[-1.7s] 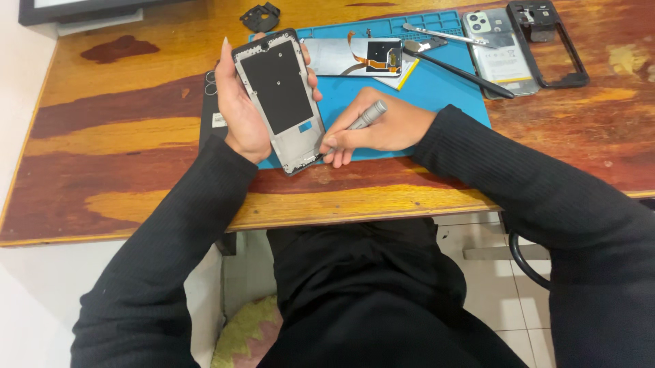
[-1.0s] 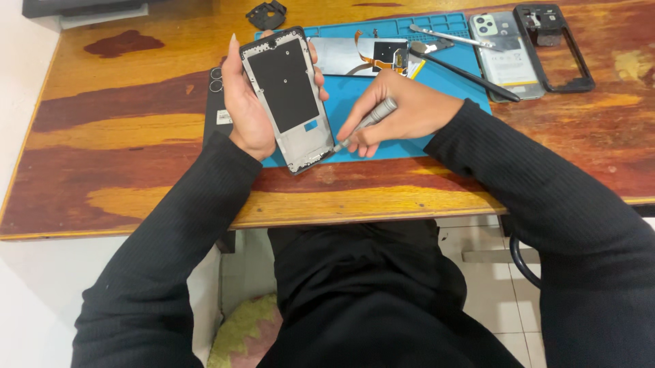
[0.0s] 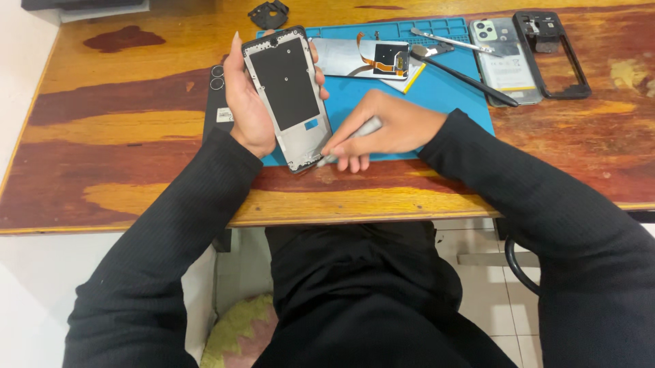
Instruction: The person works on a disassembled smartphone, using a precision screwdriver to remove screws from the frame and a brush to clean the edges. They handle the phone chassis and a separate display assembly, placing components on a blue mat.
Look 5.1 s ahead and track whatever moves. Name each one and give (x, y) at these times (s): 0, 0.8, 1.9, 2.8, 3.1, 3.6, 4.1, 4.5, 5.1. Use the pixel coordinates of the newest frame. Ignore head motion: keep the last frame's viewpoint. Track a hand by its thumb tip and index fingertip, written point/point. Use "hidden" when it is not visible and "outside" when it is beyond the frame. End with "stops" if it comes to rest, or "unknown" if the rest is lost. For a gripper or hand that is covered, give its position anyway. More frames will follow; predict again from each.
black and silver phone chassis: (289, 97) (303, 98) (316, 100) (318, 99) (323, 98) (316, 96) stops
silver precision screwdriver: (349, 141) (361, 72) (378, 62) (376, 87) (376, 93) (378, 78) stops
left hand: (232, 38)/(308, 49) (246, 37)/(321, 50) (275, 43)/(323, 39) (281, 40)/(329, 44) (288, 58)/(329, 54) (271, 40)/(321, 35) (278, 41)/(330, 36) (272, 39)/(325, 33) (271, 37)/(327, 37)
right hand: (339, 149)/(324, 151) (346, 75)/(332, 39) (352, 45)/(345, 34) (359, 71)/(345, 60) (358, 88)/(351, 82) (359, 63)/(343, 32) stops

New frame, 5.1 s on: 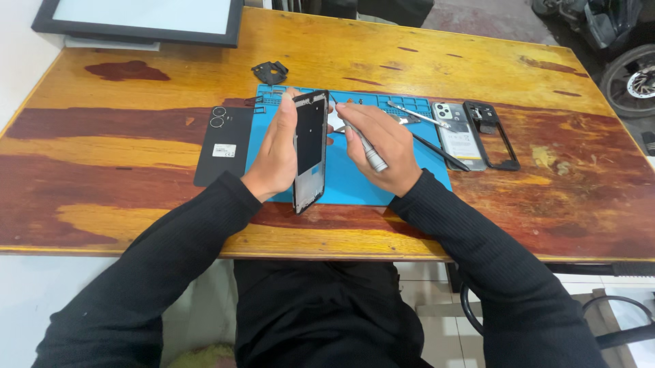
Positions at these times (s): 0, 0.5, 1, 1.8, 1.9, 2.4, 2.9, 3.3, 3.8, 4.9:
black and silver phone chassis: (310, 150) (309, 150) (309, 149) (316, 145) (320, 144) (326, 139) (318, 137) (317, 135) (307, 131) (293, 130)
silver precision screwdriver: (362, 142) (360, 143) (350, 156) (366, 152) (372, 150) (373, 149) (356, 157) (354, 167) (349, 174) (347, 189)
left hand: (285, 99)/(325, 106) (283, 98)/(324, 102) (276, 93)/(320, 106) (280, 101)/(317, 111) (290, 109)/(321, 113) (311, 110)/(325, 104) (299, 101)/(319, 99) (297, 95)/(318, 100) (282, 84)/(309, 95) (265, 80)/(298, 95)
right hand: (348, 129)/(340, 105) (347, 130)/(339, 107) (336, 136)/(328, 110) (348, 135)/(353, 107) (354, 134)/(357, 106) (355, 138)/(353, 121) (344, 146)/(341, 126) (343, 157)/(343, 137) (340, 171)/(335, 155) (342, 186)/(331, 174)

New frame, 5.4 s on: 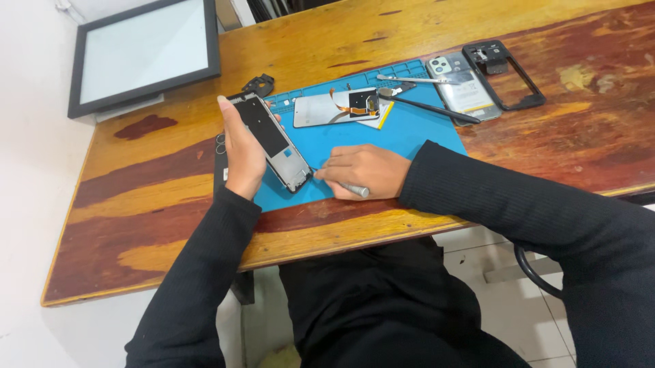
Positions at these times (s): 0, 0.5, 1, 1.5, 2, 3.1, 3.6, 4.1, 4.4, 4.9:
black and silver phone chassis: (270, 141) (268, 140) (267, 139) (268, 137) (274, 139) (287, 136) (287, 138) (287, 138) (285, 138) (277, 136)
silver precision screwdriver: (343, 184) (343, 187) (337, 191) (321, 172) (320, 173) (325, 141) (328, 147) (327, 150) (326, 137) (322, 167)
left hand: (220, 102)/(267, 106) (217, 102)/(265, 104) (218, 101)/(265, 108) (222, 99)/(269, 104) (230, 105)/(269, 98) (251, 107)/(284, 100) (252, 110)/(288, 104) (253, 111)/(289, 101) (250, 107)/(285, 99) (235, 100)/(272, 96)
right hand: (333, 183)/(321, 177) (335, 186)/(321, 176) (328, 190)/(313, 172) (312, 170)/(300, 151) (313, 163)/(296, 137) (315, 124)/(300, 97) (312, 126)/(300, 98) (309, 128)/(299, 99) (312, 125)/(298, 97) (313, 162)/(299, 136)

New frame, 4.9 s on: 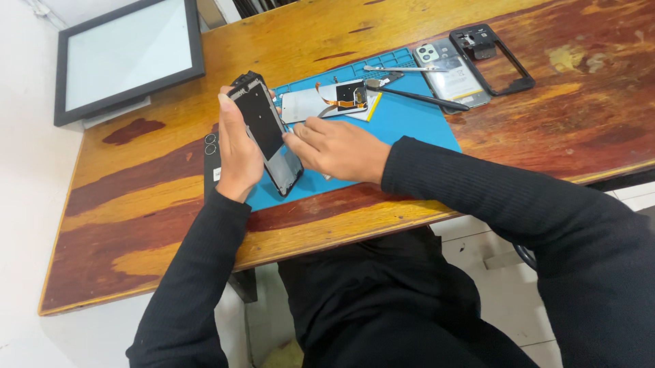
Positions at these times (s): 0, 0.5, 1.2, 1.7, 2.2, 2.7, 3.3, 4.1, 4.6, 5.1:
silver precision screwdriver: (314, 164) (324, 190) (328, 153) (334, 141) (329, 147) (325, 141) (305, 162) (318, 156) (320, 148) (312, 160)
left hand: (221, 99)/(259, 93) (211, 98)/(260, 98) (217, 106)/(259, 90) (217, 109)/(262, 101) (221, 118)/(258, 100) (216, 116)/(252, 97) (206, 111)/(253, 90) (202, 118)/(250, 97) (200, 112)/(259, 92) (206, 113)/(266, 94)
right hand: (305, 158)/(288, 133) (318, 191)/(314, 177) (313, 169)/(308, 172) (331, 157)/(317, 153) (326, 163)/(312, 157) (319, 152)/(308, 154) (296, 175)/(281, 177) (306, 171)/(294, 172) (310, 163)/(300, 165) (306, 170)/(288, 174)

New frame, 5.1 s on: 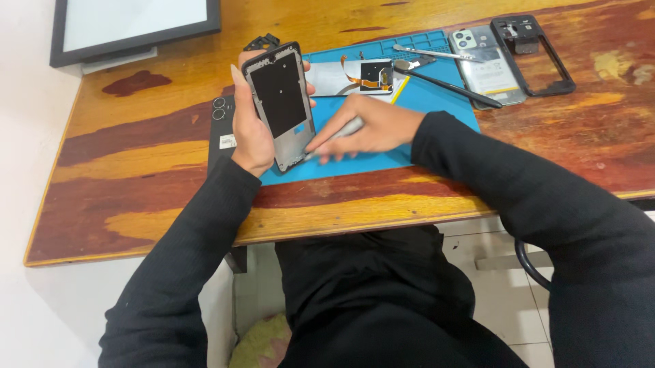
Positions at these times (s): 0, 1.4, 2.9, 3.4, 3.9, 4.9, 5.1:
black and silver phone chassis: (281, 105) (298, 124) (242, 91) (252, 99) (288, 119) stops
silver precision screwdriver: (335, 137) (330, 83) (344, 136) (331, 114) (311, 84) (308, 91) (309, 93)
left hand: (229, 73)/(294, 60) (253, 70)/(312, 81) (183, 65)/(245, 46) (197, 64)/(250, 47) (239, 71)/(283, 61) (241, 76)/(282, 62) (239, 74)/(282, 69)
right hand: (327, 146)/(308, 149) (329, 92)/(309, 66) (339, 145)/(335, 134) (352, 138)/(320, 140) (292, 86)/(284, 68) (289, 87)/(275, 70) (285, 86)/(274, 70)

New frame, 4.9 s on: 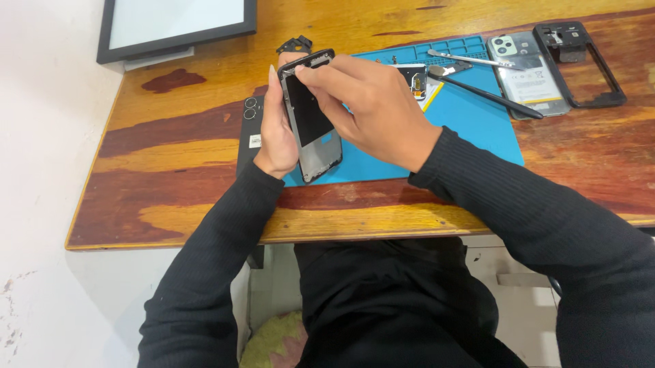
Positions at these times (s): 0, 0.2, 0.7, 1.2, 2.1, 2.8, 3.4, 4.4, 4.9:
silver precision screwdriver: (335, 94) (335, 96) (329, 102) (324, 107) (309, 180) (340, 106) (336, 105) (334, 101) (317, 137)
left hand: (268, 75)/(310, 63) (267, 74)/(309, 69) (266, 76)/(309, 65) (261, 72)/(309, 66) (263, 62)/(325, 65) (271, 75)/(304, 57) (272, 72)/(308, 61) (275, 79)/(315, 67) (256, 75)/(313, 64)
right hand: (316, 90)/(302, 73) (311, 88)/(301, 72) (313, 92)/(297, 71) (324, 125)/(297, 99) (318, 190)/(289, 181) (317, 93)/(306, 67) (317, 92)/(303, 67) (327, 110)/(303, 87) (325, 150)/(293, 125)

